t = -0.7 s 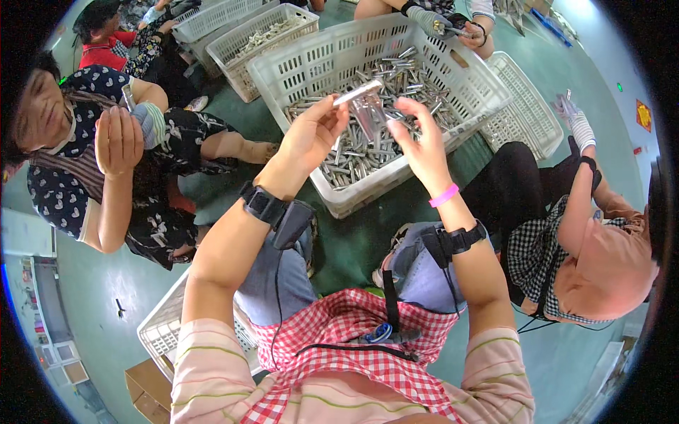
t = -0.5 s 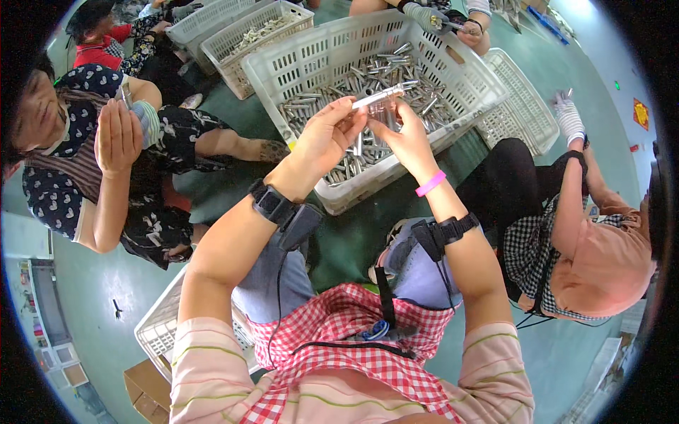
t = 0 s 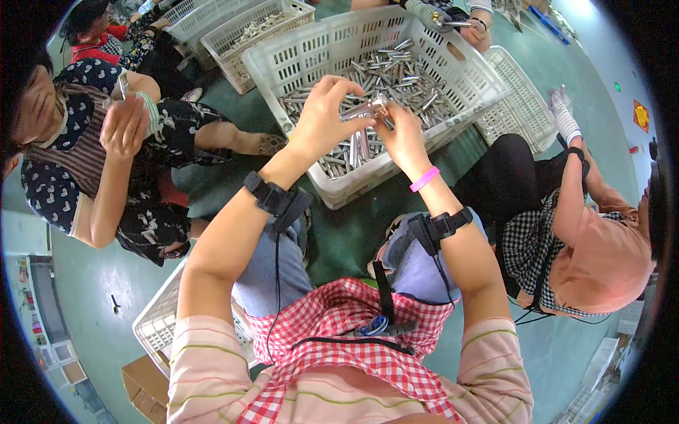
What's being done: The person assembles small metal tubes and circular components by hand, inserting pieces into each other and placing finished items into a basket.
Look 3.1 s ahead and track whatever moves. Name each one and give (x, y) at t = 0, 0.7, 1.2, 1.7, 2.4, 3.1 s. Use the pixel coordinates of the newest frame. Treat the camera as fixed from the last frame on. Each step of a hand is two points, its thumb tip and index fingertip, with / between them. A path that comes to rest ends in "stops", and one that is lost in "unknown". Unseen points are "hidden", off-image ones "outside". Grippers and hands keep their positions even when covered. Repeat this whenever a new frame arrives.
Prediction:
small bunch of silver metal tubes: (359, 109) (321, 89) (333, 123) (377, 122) (374, 128) (369, 110)
small bunch of silver metal tubes: (382, 111) (392, 105) (389, 111) (391, 113) (424, 111) (431, 118)
left hand: (366, 114)/(357, 93) (313, 72)/(321, 71) (337, 106)/(337, 93) (380, 125)/(381, 104) (383, 147)/(371, 135) (377, 117)/(386, 107)
right hand: (376, 118)/(381, 108) (386, 104)/(375, 103) (385, 112)/(375, 100) (377, 126)/(371, 125) (429, 99)/(408, 86) (409, 119)/(396, 120)

